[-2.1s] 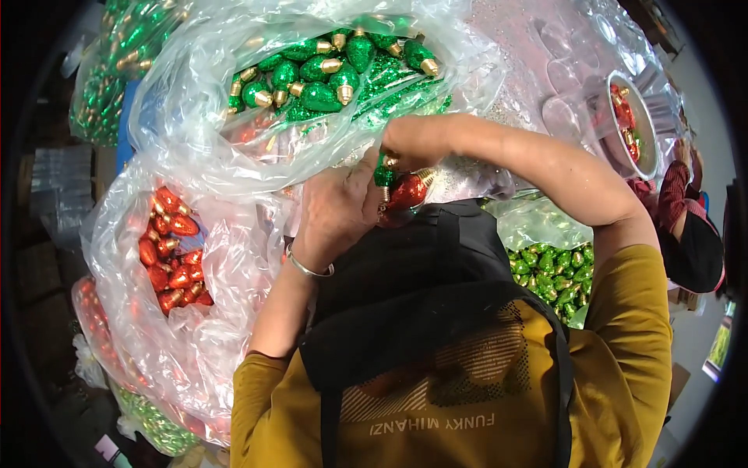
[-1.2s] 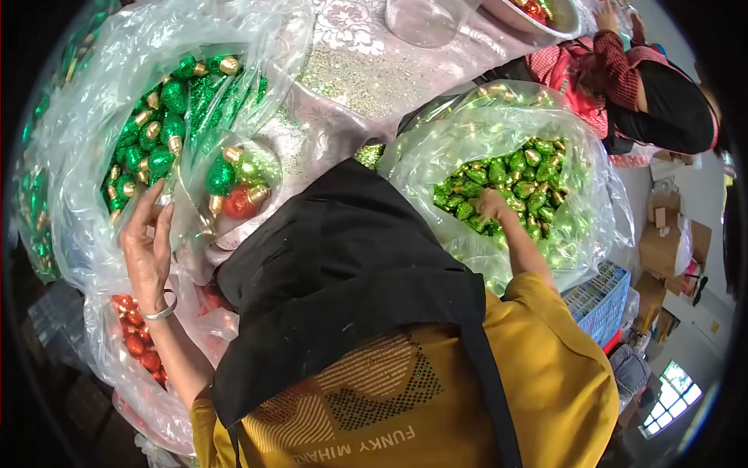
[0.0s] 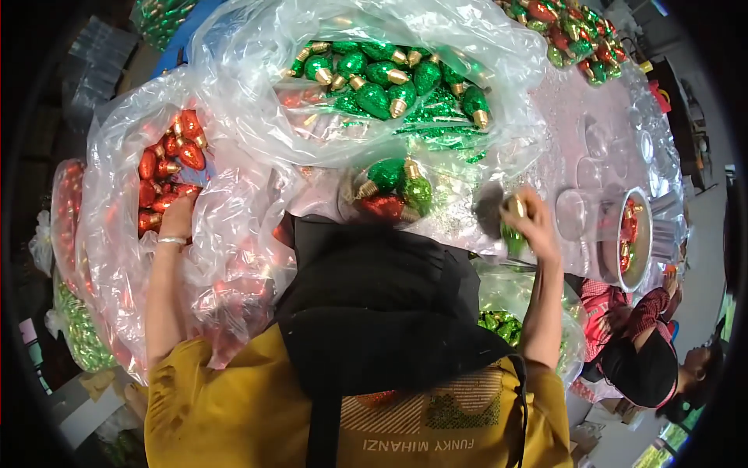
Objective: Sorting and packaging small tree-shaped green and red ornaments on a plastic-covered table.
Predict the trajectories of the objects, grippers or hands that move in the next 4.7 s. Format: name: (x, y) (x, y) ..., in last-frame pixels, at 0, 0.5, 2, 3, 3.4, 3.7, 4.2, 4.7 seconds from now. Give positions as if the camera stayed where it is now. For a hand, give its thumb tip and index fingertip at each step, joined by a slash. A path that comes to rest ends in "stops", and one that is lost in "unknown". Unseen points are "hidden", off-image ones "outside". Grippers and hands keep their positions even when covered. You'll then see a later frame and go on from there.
lime green glitter ornament: (512, 222) hidden (466, 234) hidden hidden hidden (467, 176) (420, 178)
red glitter ornament: hidden (156, 188) hidden hidden hidden hidden (412, 173) (377, 163)
dark green glitter ornament: hidden hidden (439, 241) (408, 177) (408, 184) (411, 195) (408, 209) (408, 209)
left hand: (204, 205)/(202, 194) (171, 199)/(157, 174) (404, 174)/(403, 175) (398, 161)/(402, 157) (401, 159)/(403, 160) (409, 160)/(409, 161) (414, 179)/(405, 170) (395, 221)/(382, 210)
right hand: (507, 215)/(508, 202) (413, 94)/(401, 77) (450, 254)/(442, 209) (429, 161)/(445, 149) (431, 167)/(447, 158) (427, 178)/(434, 175) (440, 160)/(439, 162) (434, 130)/(417, 120)

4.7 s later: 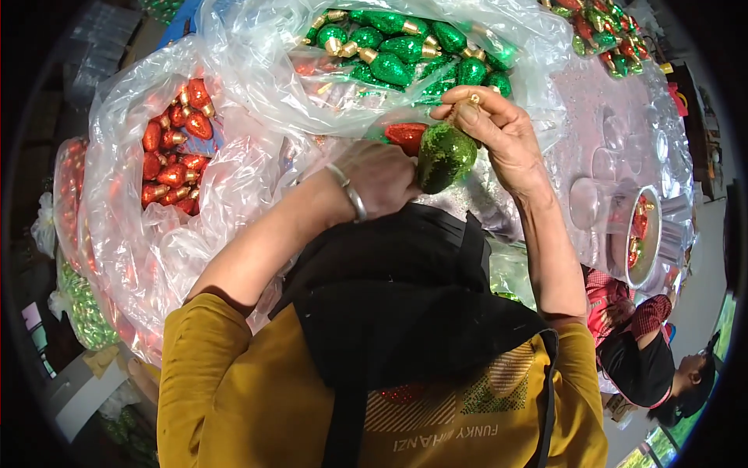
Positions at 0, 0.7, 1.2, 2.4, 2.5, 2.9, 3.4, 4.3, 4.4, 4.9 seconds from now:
clear plastic cup: (417, 158) (417, 158) (417, 158) (417, 158) (417, 158) (398, 167) (399, 162) (393, 155) stops
lime green glitter ornament: (446, 156) (423, 150) (392, 159) (399, 166) stops
dark green glitter ornament: hidden hidden hidden hidden hidden hidden hidden (491, 88) (491, 88) (499, 64)
left hand: (412, 197)/(399, 185) (403, 212)/(402, 208) (401, 215)/(402, 208) (385, 158)/(402, 139) (391, 153)/(413, 131) (375, 151)/(396, 133) (396, 183)/(408, 126) (278, 93)/(273, 59) (192, 100)/(186, 85) (219, 186)/(220, 179)
right hand: (462, 108)/(444, 96) (436, 132)/(444, 103) (405, 143)/(413, 126) (420, 171)/(405, 155) (418, 176)/(399, 156) (451, 206)/(448, 176) (462, 225)/(471, 210) (483, 333)/(486, 322) (494, 334)/(498, 317) (494, 102)/(483, 81)

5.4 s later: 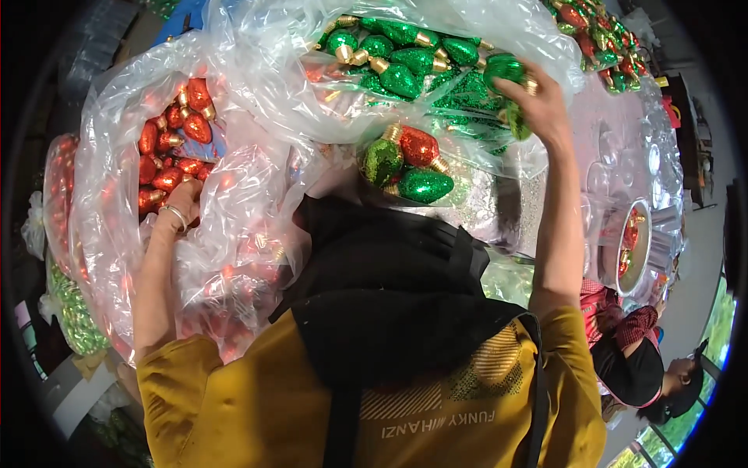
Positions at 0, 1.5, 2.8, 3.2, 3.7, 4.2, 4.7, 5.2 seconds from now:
clear plastic cup: (406, 167) (406, 167) (421, 163) (412, 159) (410, 166) (436, 170) (598, 105) (611, 93)
lime green glitter ornament: (514, 118) (460, 185) (438, 166) (429, 154) (446, 155) (469, 161) (635, 114) hidden
dark green glitter ornament: (506, 73) (441, 133) (400, 137) (395, 134) (503, 104) (577, 93) (622, 91) hidden
red glitter ornament: hidden (387, 182) hidden (402, 186) (402, 178) (541, 118) (608, 95) hidden
left hand: (210, 200)/(212, 191) (388, 216)/(399, 192) (404, 203)/(412, 180) (404, 199)/(415, 177) (404, 196)/(427, 138) (452, 189)/(474, 128) (276, 98)/(270, 70) (182, 161)/(184, 160)
right hand: (502, 86)/(505, 65) (439, 138)/(448, 124) (421, 128)/(434, 108) (425, 130)/(437, 123) (418, 199)/(417, 186) (459, 213)/(464, 208) (618, 124)/(621, 125) (617, 90)/(625, 88)

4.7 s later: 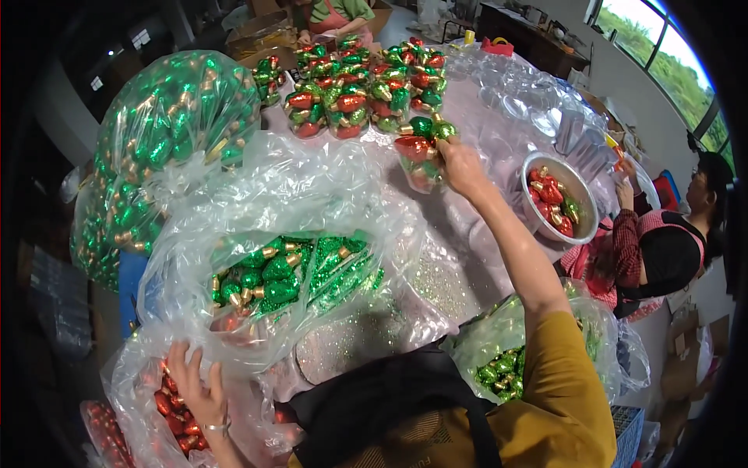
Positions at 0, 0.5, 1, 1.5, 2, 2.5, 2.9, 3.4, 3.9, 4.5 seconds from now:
clear plastic cup: (423, 156) (432, 124) stops
clear plastic cup: (494, 244) (496, 245) (498, 246) (428, 315) (340, 346) (340, 343) (344, 351) stops
dark green glitter ornament: hidden hidden hidden hidden hidden hidden hidden hidden (280, 290) (298, 341)
left hand: (214, 365)/(199, 352) (196, 409)/(197, 408) (209, 344)/(210, 343) (189, 372)/(189, 371) (177, 417)/(174, 413) (192, 384)/(181, 385) (184, 385)/(179, 378) (172, 379)/(168, 379) (281, 306)/(279, 282) (319, 346)/(274, 319)
right hand: (440, 157)/(443, 154) (425, 123)/(429, 112) (494, 243)/(504, 231) (435, 340)/(435, 333) (361, 374)/(353, 370) (363, 361)/(349, 352) (450, 333)/(450, 321) (515, 357)/(515, 356) (504, 381)/(511, 375) (475, 336)/(480, 315)

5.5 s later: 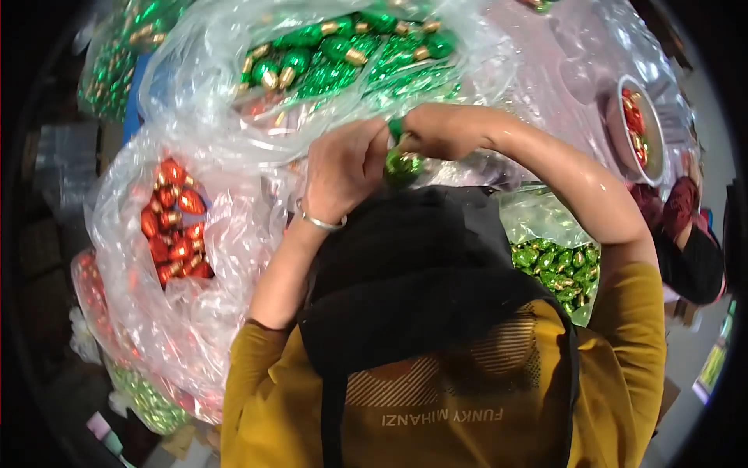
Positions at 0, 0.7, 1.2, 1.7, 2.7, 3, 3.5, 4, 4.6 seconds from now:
clear plastic cup: (400, 167) (400, 167) (422, 158) (435, 162) (414, 161) (396, 150) stops
dark green glitter ornament: (396, 128) (416, 129) (428, 131) hidden hidden (409, 138) stops
lime green glitter ornament: (402, 166) (404, 156) (406, 148) (424, 148) (385, 149) stops
left hand: (384, 137)/(379, 144) (396, 134)/(398, 127) (396, 122)/(401, 117) (409, 129)/(411, 127) (392, 115)/(396, 109) (340, 127)/(343, 114) (300, 86)/(290, 75) (174, 143)/(173, 142) (205, 226)/(197, 212)
right hand: (408, 144)/(426, 138) (408, 180)/(405, 175) (452, 180)/(454, 169) (450, 181)/(457, 166) (422, 179)/(389, 160) (537, 204)/(530, 192) (550, 309)/(554, 313) (542, 268)/(535, 269) (439, 59)/(430, 49)

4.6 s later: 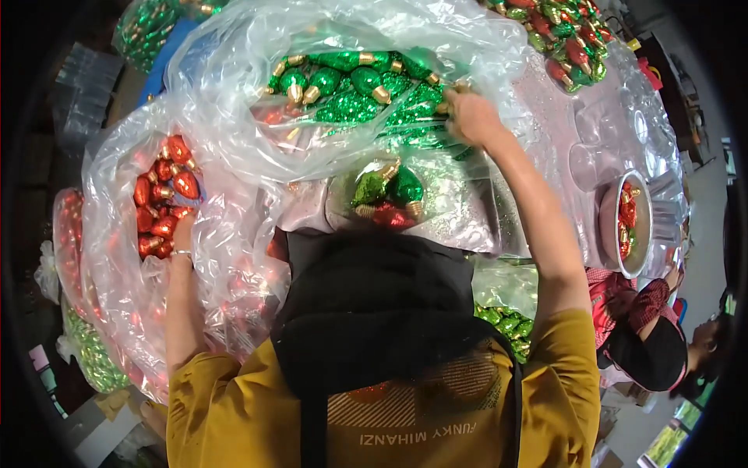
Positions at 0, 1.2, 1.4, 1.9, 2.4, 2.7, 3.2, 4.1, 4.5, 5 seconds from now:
lime green glitter ornament: hidden (458, 256) (456, 249) (454, 250) (461, 241) (482, 238) (480, 221) (460, 204) (445, 173) (423, 184)
dark green glitter ornament: (450, 98) (434, 245) (433, 238) (430, 251) (435, 244) (448, 190) (423, 192) (384, 196) stops
red glitter ornament: hidden (164, 177) (231, 150) (406, 188) (403, 172) (412, 177) (400, 179) (388, 161) (412, 173) hidden
left hand: (194, 212)/(189, 196) (176, 174)/(158, 171) (249, 174)/(210, 130) (403, 176)/(409, 166) (394, 160)/(400, 154) (400, 162)/(399, 164) (399, 144)/(412, 127) (382, 136)/(378, 134) (402, 159)/(399, 160) (416, 172)/(412, 174)
right hand: (457, 117)/(451, 104) (443, 274)/(438, 210) (435, 264)/(437, 209) (440, 264)/(425, 219) (445, 261)/(435, 218) (452, 211)/(463, 174) (429, 187)/(451, 181) (395, 170)/(417, 165) (468, 113)/(452, 121) (433, 159)/(427, 145)

